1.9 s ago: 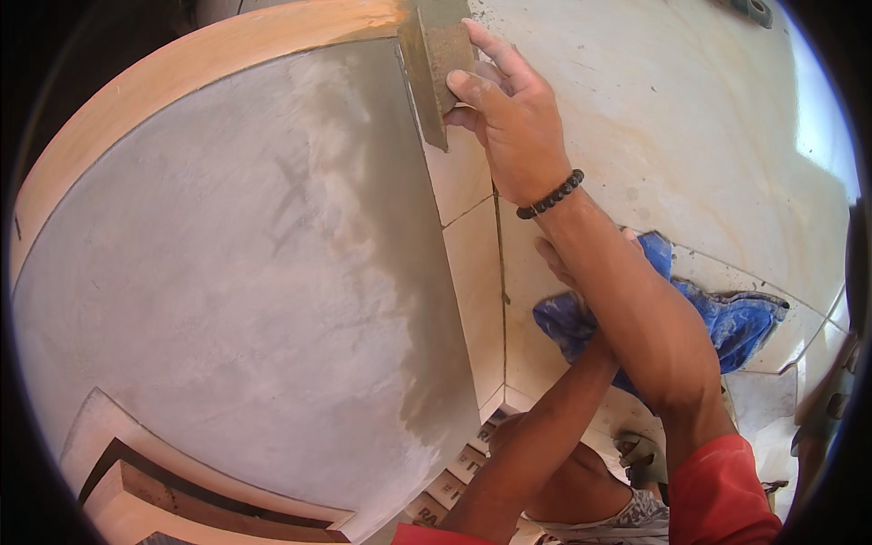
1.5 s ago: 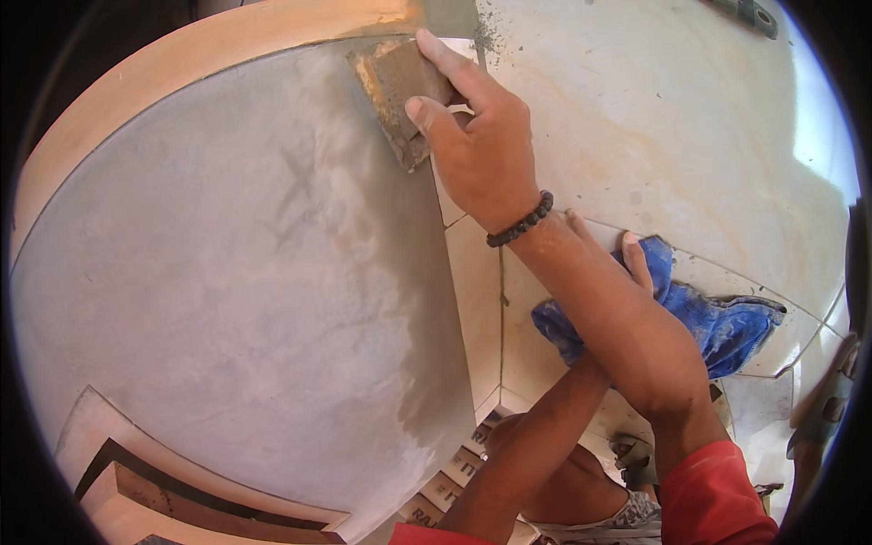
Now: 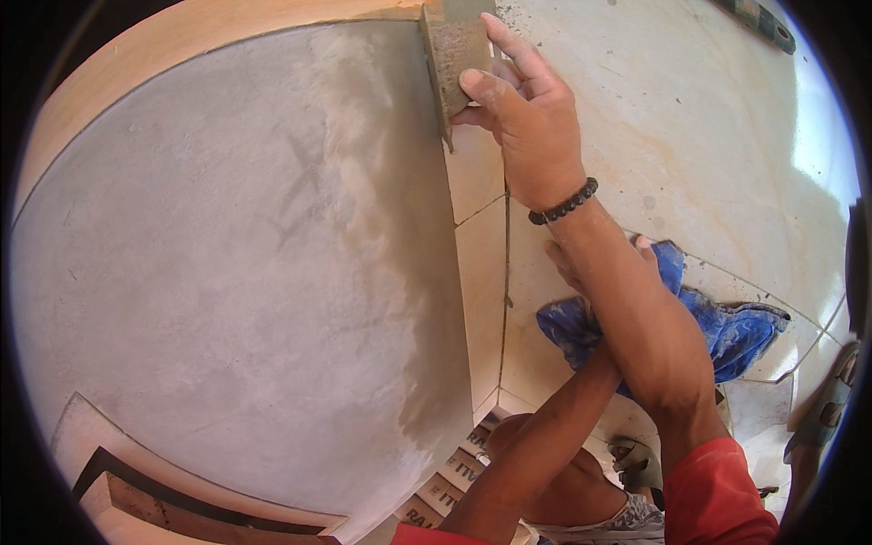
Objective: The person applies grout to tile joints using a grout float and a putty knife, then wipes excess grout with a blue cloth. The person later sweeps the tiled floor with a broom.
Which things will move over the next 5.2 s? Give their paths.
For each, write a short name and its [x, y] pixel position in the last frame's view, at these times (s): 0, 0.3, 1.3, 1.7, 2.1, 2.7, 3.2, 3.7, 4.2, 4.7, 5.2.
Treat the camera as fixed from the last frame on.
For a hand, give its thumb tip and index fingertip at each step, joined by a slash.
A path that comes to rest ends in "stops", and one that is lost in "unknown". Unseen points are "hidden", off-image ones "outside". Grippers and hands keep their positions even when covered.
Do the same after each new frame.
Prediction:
small rectangular grout float: [456, 68] [440, 114] [416, 91] [405, 66] [392, 57] outside outside outside [504, 84] [498, 62] [489, 16]
right hand: [473, 76]/[480, 27] [461, 126]/[488, 53] [451, 98]/[452, 32] [439, 82]/[444, 13] [426, 83]/[430, 8] outside outside outside [526, 83]/[527, 42] [516, 56]/[513, 15] outside

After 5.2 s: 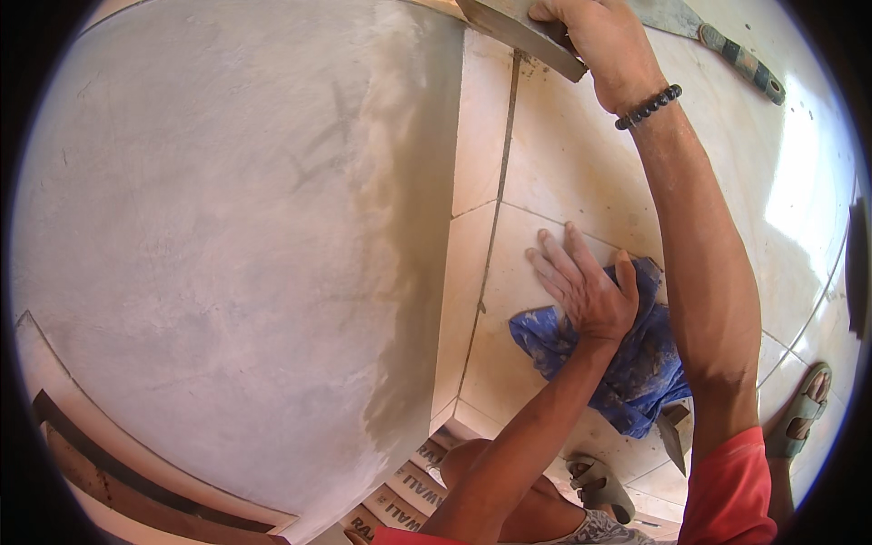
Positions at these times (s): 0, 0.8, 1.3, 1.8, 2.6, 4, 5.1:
small rectangular grout float: [520, 30] [473, 5] [492, 49] [480, 43] [447, 317] [575, 431] [542, 428]
stained blue cloth: [629, 357] [629, 357] [629, 357] [629, 357] [629, 357] [629, 357] [601, 428]
right hand: [541, 2]/outside outside [509, 48]/[523, 1] [500, 66]/[511, 13] [494, 319]/[483, 249] [576, 432]/[569, 402] [570, 344]/[579, 326]

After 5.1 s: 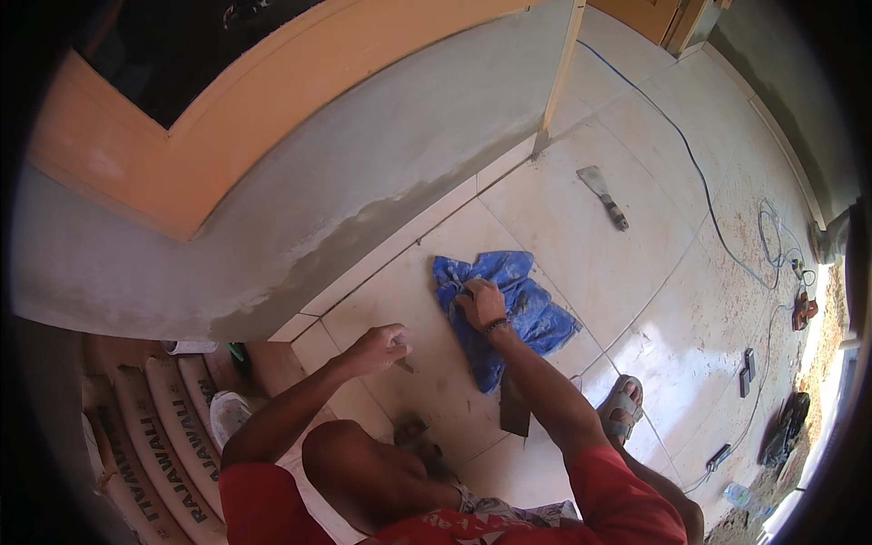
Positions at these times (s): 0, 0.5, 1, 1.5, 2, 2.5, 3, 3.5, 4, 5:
small rectangular grout float: [402, 362] [384, 347] [384, 347] [384, 347] [384, 347] [384, 347] [384, 347] hidden hidden hidden
stained blue cloth: [504, 308] [570, 292] [579, 253] [555, 221] [559, 217] [568, 226] [565, 211] [570, 219] [553, 215] [552, 215]
left hand: [408, 349]/[407, 337] [477, 294]/[475, 285] [494, 247]/[486, 228] [497, 249]/[483, 229] [498, 251]/[485, 229] [497, 253]/[484, 230] [497, 252]/[486, 228] [496, 253]/[484, 228] [500, 250]/[484, 228] [505, 252]/[486, 226]
right hand: [461, 295]/[470, 290] [619, 279]/[618, 279] [586, 182]/[591, 183] [550, 159]/[551, 155] [537, 170]/[535, 165] [562, 167]/[561, 165] [520, 179]/[518, 176] [538, 169]/[538, 164] [514, 165]/[516, 162] [523, 159]/[525, 154]

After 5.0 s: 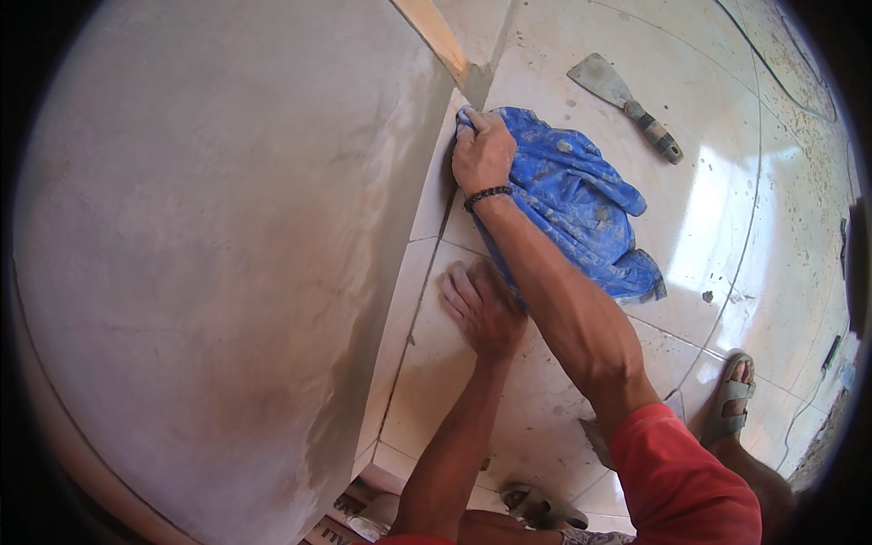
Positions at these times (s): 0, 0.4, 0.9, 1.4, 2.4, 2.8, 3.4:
right hand: [466, 126]/[464, 112] [462, 133]/[459, 111] [464, 120]/[461, 95] [474, 128]/[469, 102] [472, 119]/[465, 90] [473, 125]/[470, 104] [470, 141]/[464, 109]

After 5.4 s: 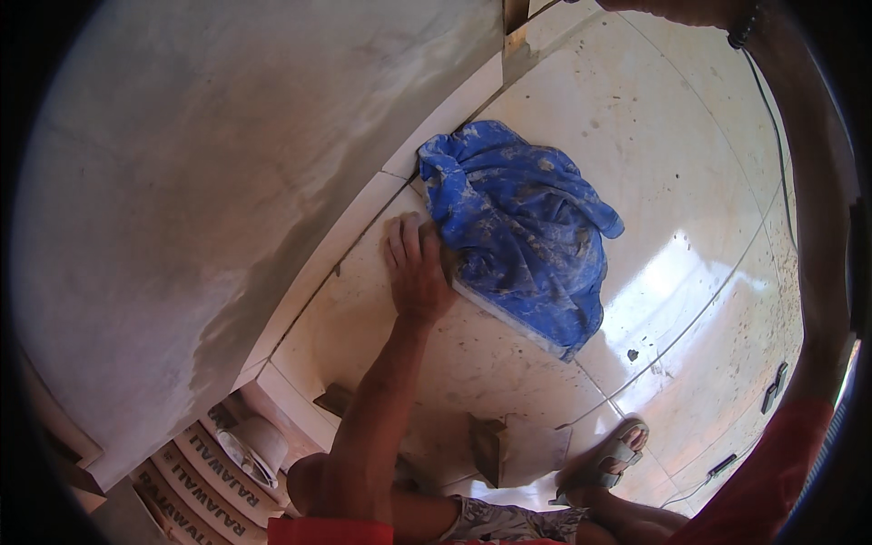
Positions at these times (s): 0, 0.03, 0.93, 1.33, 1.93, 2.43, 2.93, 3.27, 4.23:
putty knife with black striped handle: [552, 5] [553, 8] [538, 23] [537, 26] [544, 33] [547, 33] [547, 27] [547, 31] [540, 36]
right hand: outside outside [590, 13]/[597, 25] [592, 25]/[597, 33] [595, 22]/[602, 32] [588, 16]/[596, 25] [596, 17]/[608, 28] [593, 17]/[605, 27] [582, 27]/[592, 35]

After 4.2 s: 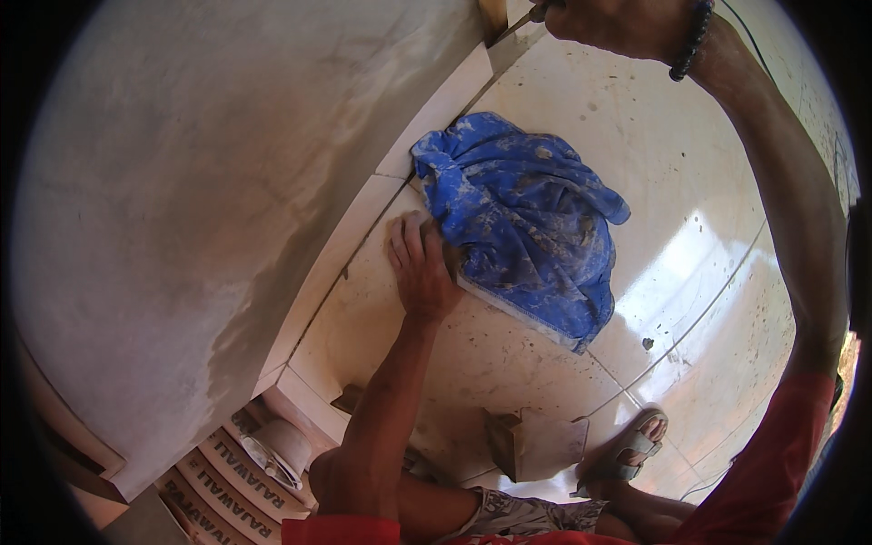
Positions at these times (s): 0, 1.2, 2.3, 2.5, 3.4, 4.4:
stained blue cloth: [526, 225] [526, 225] [525, 226] [507, 233] [494, 238] [494, 238]
putty knife with black striped handle: [530, 16] [539, 16] [702, 111] [637, 25] outside outside
left hand: [474, 255]/[432, 223] [467, 249]/[435, 222] [452, 178]/[444, 150] [556, 157]/[528, 128] [576, 182]/[543, 143] [578, 184]/[543, 144]
right hand: [574, 3]/[586, 11] [589, 1]/[595, 4] [728, 128]/[718, 127] [671, 29]/[660, 30] outside outside

